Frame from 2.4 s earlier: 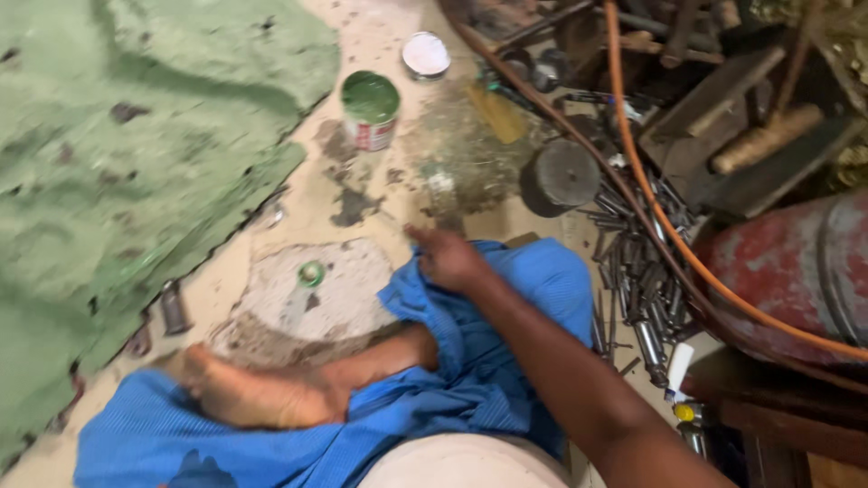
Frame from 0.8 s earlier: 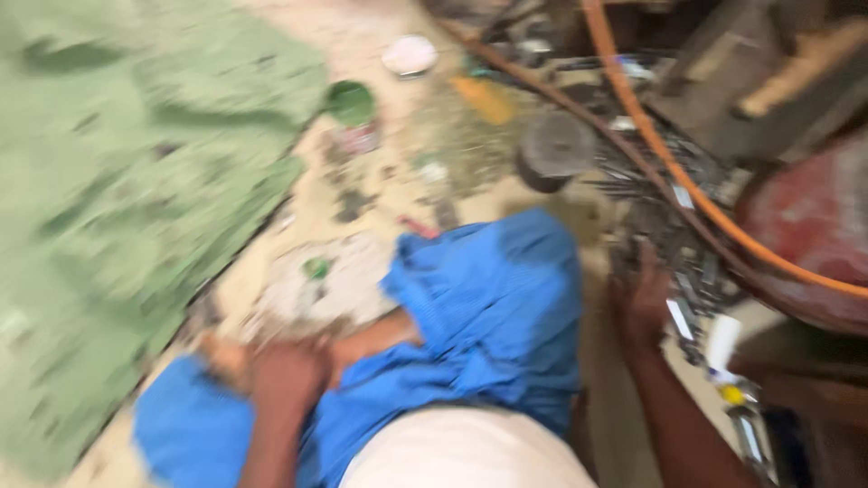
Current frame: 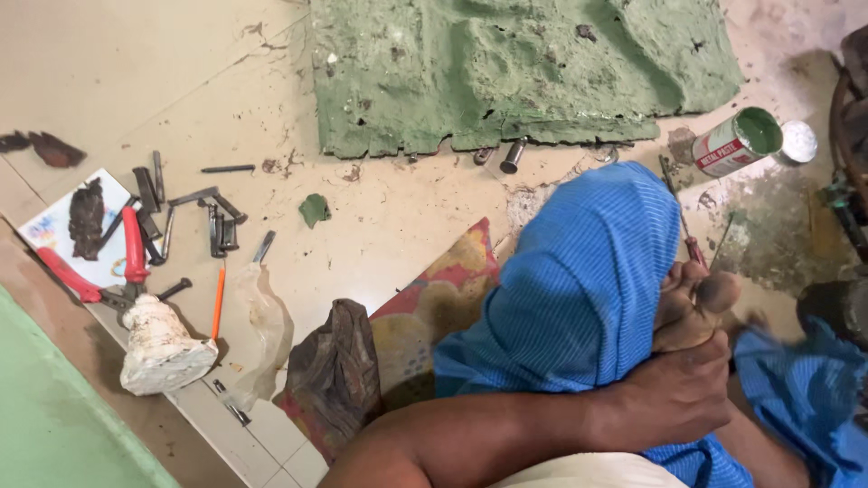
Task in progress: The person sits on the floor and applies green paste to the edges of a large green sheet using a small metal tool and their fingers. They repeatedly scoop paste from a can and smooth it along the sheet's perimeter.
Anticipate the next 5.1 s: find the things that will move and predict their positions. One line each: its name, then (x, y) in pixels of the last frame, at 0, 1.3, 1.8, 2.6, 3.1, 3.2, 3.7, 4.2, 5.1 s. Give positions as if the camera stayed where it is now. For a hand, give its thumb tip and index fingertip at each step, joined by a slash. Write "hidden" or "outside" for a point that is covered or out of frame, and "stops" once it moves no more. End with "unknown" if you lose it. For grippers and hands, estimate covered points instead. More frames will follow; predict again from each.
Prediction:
putty knife with wooden handle: (483, 156) (483, 156) (483, 156) (467, 116) (461, 151) (457, 169) (607, 144) (854, 289) (818, 291)
flat metal scraper blade: (734, 241) (734, 241) (734, 241) (734, 241) (734, 241) (734, 241) (734, 241) (724, 242) (689, 239)
left hand: (706, 401)/(690, 381) (610, 295)/(608, 290) (443, 170)/(426, 160) (442, 165)/(429, 166) (425, 234)/(402, 226) (410, 244)/(387, 231) (450, 222)/(442, 214) (725, 267)/(740, 222) (676, 241)/(682, 224)
right hand: (793, 370)/(834, 357) (715, 317)/(756, 296) (693, 306)/(724, 285) (682, 295)/(708, 273) (692, 294)/(717, 272) (691, 291)/(720, 269) (698, 302)/(750, 272) (792, 313)/(807, 304) (809, 297)/(789, 290)

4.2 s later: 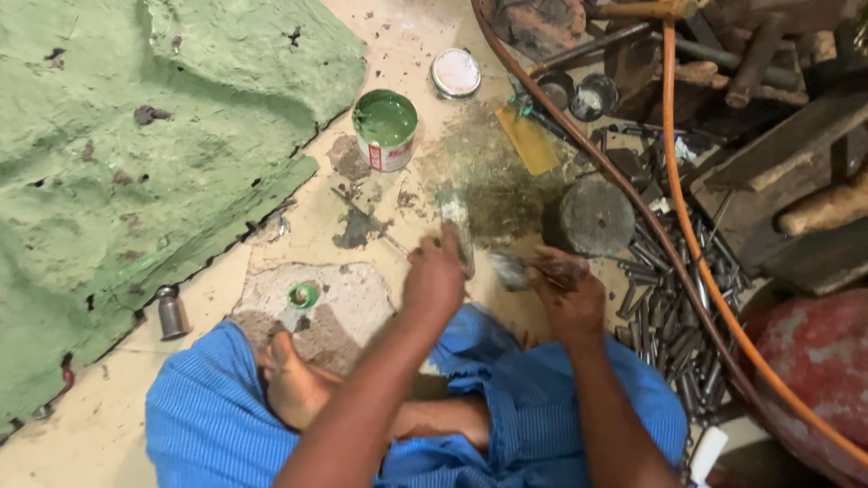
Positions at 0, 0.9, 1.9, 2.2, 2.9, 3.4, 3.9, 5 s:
putty knife with wooden handle: (523, 272) (517, 281) (417, 221) (474, 210) (443, 188) (444, 190) (461, 200) (439, 181)
flat metal scraper blade: (457, 224) (450, 221) (436, 270) (438, 244) (437, 235) (430, 226) (430, 231) (416, 240)
left hand: (457, 265)/(443, 214) (428, 239)/(423, 221) (406, 260)/(400, 250) (409, 263)/(403, 266) (408, 255)/(399, 238) (407, 250)/(402, 252) (413, 256)/(403, 248) (424, 274)/(422, 256)
right hand: (530, 273)/(539, 255) (539, 245)/(526, 242) (450, 196)/(435, 209) (467, 214)/(474, 207) (469, 178)/(451, 192) (471, 198)/(461, 212) (475, 218)/(467, 229) (424, 172)/(407, 174)

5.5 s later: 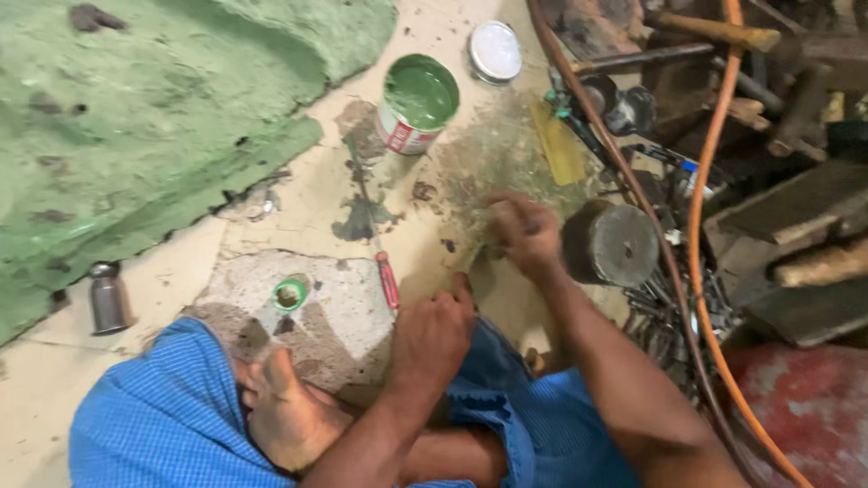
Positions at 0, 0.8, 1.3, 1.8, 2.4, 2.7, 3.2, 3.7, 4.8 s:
putty knife with wooden handle: (496, 230) (520, 229) (498, 239) (556, 312) (503, 295) (479, 151) (511, 148) (476, 222) (477, 241)
flat metal scraper blade: (467, 263) (466, 258) (468, 257) (444, 273) (406, 251) (380, 263) stops
left hand: (459, 292)/(457, 266) (450, 303)/(447, 290) (449, 293)/(440, 284) (432, 292)/(415, 286) (406, 286)/(401, 274) (397, 273)/(379, 244) (240, 196)/(236, 182) (236, 192)/(233, 181) (245, 202)/(244, 196)
right hand: (509, 193)/(497, 188) (522, 212)/(495, 206) (499, 218)/(487, 213) (573, 315)/(576, 296) (521, 327)/(512, 300) (503, 180)/(494, 171) (538, 182)/(542, 177) (530, 272)/(499, 235) (511, 295)/(495, 252)

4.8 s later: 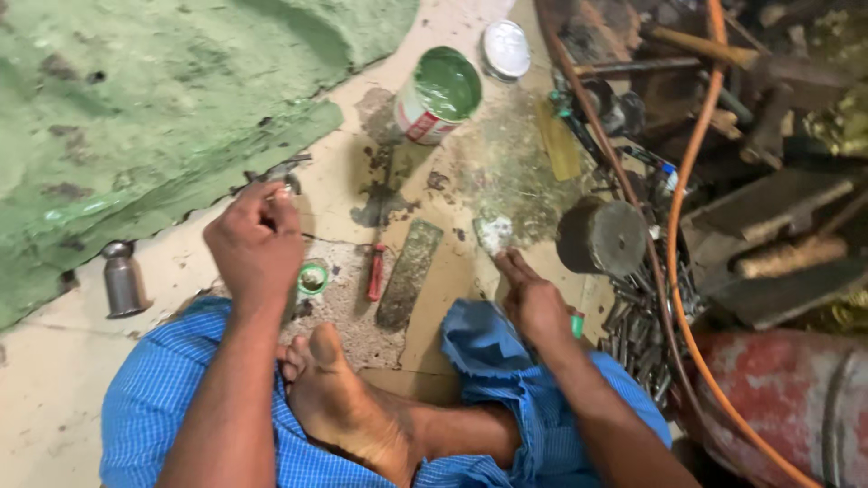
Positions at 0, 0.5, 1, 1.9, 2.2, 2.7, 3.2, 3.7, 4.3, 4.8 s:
putty knife with wooden handle: (498, 244) (502, 266) (490, 245) stops
left hand: (278, 196)/(276, 190) (278, 198)/(273, 192) (281, 195)/(278, 191) (143, 187)/(146, 178) (141, 189)/(144, 180) (126, 192)/(130, 181) (95, 206)/(96, 186) (99, 207)/(102, 188) (104, 206)/(109, 186) (106, 204)/(111, 187)
right hand: (514, 296)/(501, 256) (482, 264)/(507, 226) (485, 264)/(487, 233) (367, 215)/(339, 166) (329, 184)/(274, 134) (323, 175)/(265, 119) (276, 215)/(239, 156) (258, 235)/(229, 169) (263, 221)/(227, 178) (266, 211)/(209, 163)

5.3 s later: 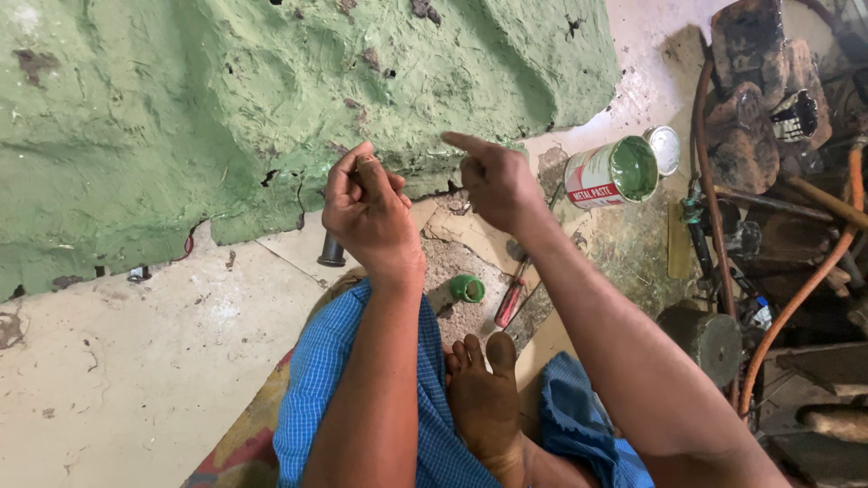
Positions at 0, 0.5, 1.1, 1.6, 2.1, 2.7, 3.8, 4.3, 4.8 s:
left hand: (367, 158)/(369, 143) (385, 158)/(385, 147) outside outside outside outside/(615, 483) outside/(486, 439) outside outside/(482, 453)
right hand: (467, 162)/(444, 133) (613, 324)/(615, 279) (584, 366)/(581, 324) (527, 354)/(527, 334) (626, 444)/(630, 418) outside outside outside outside

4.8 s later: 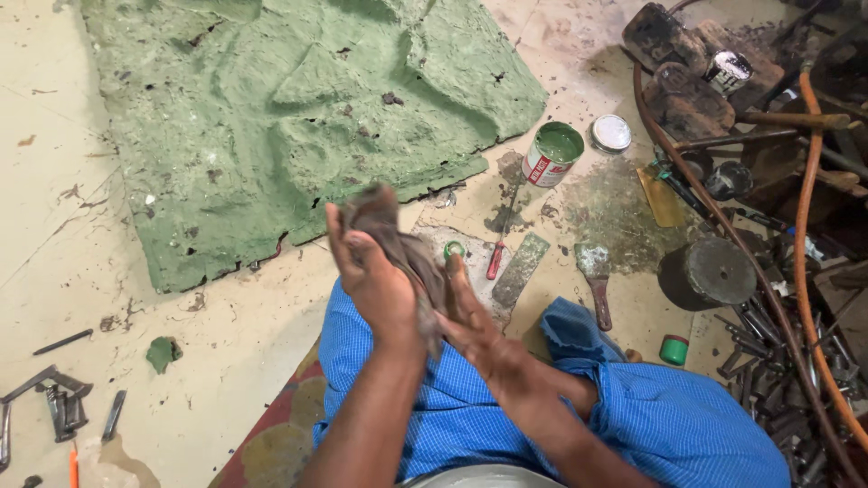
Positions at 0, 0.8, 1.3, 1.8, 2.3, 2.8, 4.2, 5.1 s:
dark brown rag: (396, 251) (351, 227) (222, 311) (249, 434) stops
left hand: (351, 231)/(334, 204) (302, 222)/(269, 189) (204, 317)/(164, 299) (345, 375)/(334, 330) (439, 335)/(489, 329) (481, 375)/(474, 357) (452, 283)/(481, 296) (426, 284)/(428, 296)
right hand: (505, 342)/(462, 294) (516, 334)/(481, 295) (556, 325)/(529, 324) (496, 342)/(502, 354) (479, 359)/(488, 352) (474, 365)/(486, 361) (522, 440)/(460, 306) (510, 426)/(446, 338)

